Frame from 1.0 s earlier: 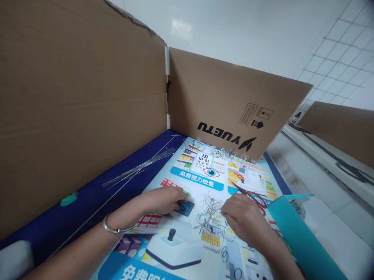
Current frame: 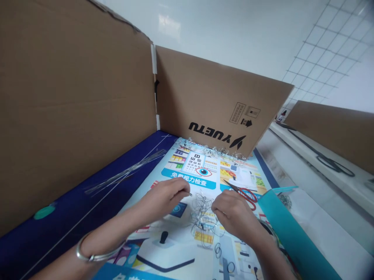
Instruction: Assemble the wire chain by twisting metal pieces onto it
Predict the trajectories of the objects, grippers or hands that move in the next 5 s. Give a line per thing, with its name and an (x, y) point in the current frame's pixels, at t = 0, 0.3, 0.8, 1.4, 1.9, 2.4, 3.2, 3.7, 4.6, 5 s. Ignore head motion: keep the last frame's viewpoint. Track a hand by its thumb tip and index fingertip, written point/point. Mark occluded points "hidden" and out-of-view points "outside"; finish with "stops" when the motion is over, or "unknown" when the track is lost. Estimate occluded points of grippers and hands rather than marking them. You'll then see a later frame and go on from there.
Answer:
silver wire chain assembly: (204, 215) (206, 220) (208, 223) (208, 222) (208, 222) (208, 222) (209, 221) (208, 219) (204, 224) (203, 220)
small looped wire piece: (191, 194) (208, 206) hidden hidden hidden hidden hidden hidden hidden hidden
left hand: (186, 191)/(188, 196) (200, 205)/(203, 210) (203, 207)/(210, 209) (208, 209)/(213, 212) (209, 208)/(213, 211) (208, 209)/(215, 204) (206, 208)/(215, 202) (206, 206)/(212, 199) (199, 205)/(203, 212) (197, 203)/(200, 210)
right hand: (218, 208)/(216, 215) (216, 209)/(215, 215) (215, 209)/(214, 214) (218, 208)/(219, 209) (219, 210)/(217, 214) (218, 210)/(211, 212) (220, 212)/(211, 211) (216, 207)/(213, 210) (217, 210)/(213, 212) (218, 205)/(214, 207)

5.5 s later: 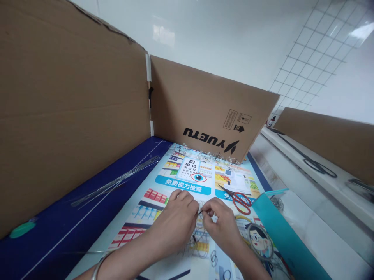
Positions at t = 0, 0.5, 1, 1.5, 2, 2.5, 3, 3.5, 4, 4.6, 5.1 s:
silver wire chain assembly: (196, 233) (192, 235) (191, 237) (190, 232) (191, 235) (191, 237) stops
right hand: (208, 214)/(204, 215) (207, 216)/(202, 217) (205, 217)/(201, 218) (207, 214)/(203, 216) (203, 216)/(200, 219) (204, 214)/(200, 217) (204, 213)/(199, 214) (205, 215)/(201, 222) (205, 215)/(201, 222) (207, 215)/(203, 221) (206, 215)/(203, 219)

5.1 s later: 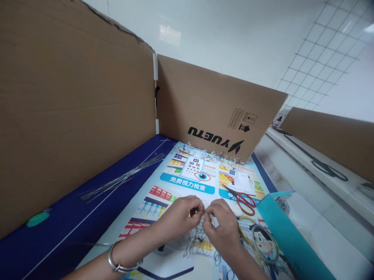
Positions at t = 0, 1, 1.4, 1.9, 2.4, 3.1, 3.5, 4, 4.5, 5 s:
left hand: (197, 213)/(201, 217) (199, 211)/(203, 215) (198, 212)/(202, 217) (200, 210)/(203, 213) (200, 206)/(203, 208) (202, 212)/(201, 214) (203, 214)/(200, 216) (202, 215)/(199, 215) (201, 213)/(202, 215) (202, 214)/(202, 217)

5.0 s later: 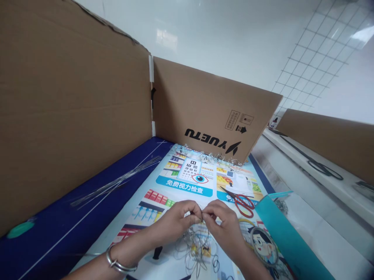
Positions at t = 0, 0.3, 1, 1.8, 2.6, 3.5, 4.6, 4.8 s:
right hand: (207, 216)/(204, 220) (209, 215)/(207, 220) (210, 214)/(207, 219) (211, 216)/(207, 218) (213, 222)/(211, 222) (211, 218)/(213, 217) (206, 213)/(201, 200) (208, 213)/(201, 201)

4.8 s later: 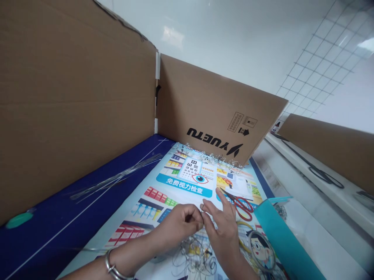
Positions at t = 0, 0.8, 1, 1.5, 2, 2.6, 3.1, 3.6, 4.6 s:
left hand: (202, 225)/(198, 227) (203, 218)/(199, 224) (201, 214)/(198, 221) (202, 217)/(199, 222) (202, 224)/(207, 219) (197, 225)/(210, 220) (193, 227)/(201, 227) (196, 222)/(201, 219) (200, 228)/(201, 233)
right hand: (208, 214)/(202, 202) (206, 216)/(206, 201) (203, 218)/(204, 200) (208, 220)/(203, 204) (211, 221)/(208, 207) (212, 222)/(211, 199) (208, 224)/(207, 202) (210, 221)/(204, 208) (213, 221)/(209, 211)

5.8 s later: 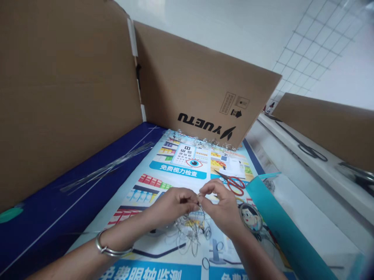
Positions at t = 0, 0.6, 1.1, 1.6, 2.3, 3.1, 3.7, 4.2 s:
silver wire chain assembly: (192, 229) (205, 216) (205, 209) (204, 204) (198, 207) (195, 208) (204, 207) (204, 206)
small looped wire piece: (207, 233) (207, 233) (207, 233) (207, 233) (210, 236) (217, 216) (215, 195) (212, 198)
left hand: (197, 207)/(196, 210) (203, 201)/(205, 204) unknown
right hand: (204, 198)/(203, 195) (216, 200)/(217, 201) (218, 210)/(213, 212) (214, 231)/(211, 236) (217, 235)/(216, 237) (222, 216)/(220, 220) (219, 199)/(218, 200) (214, 199)/(218, 200)

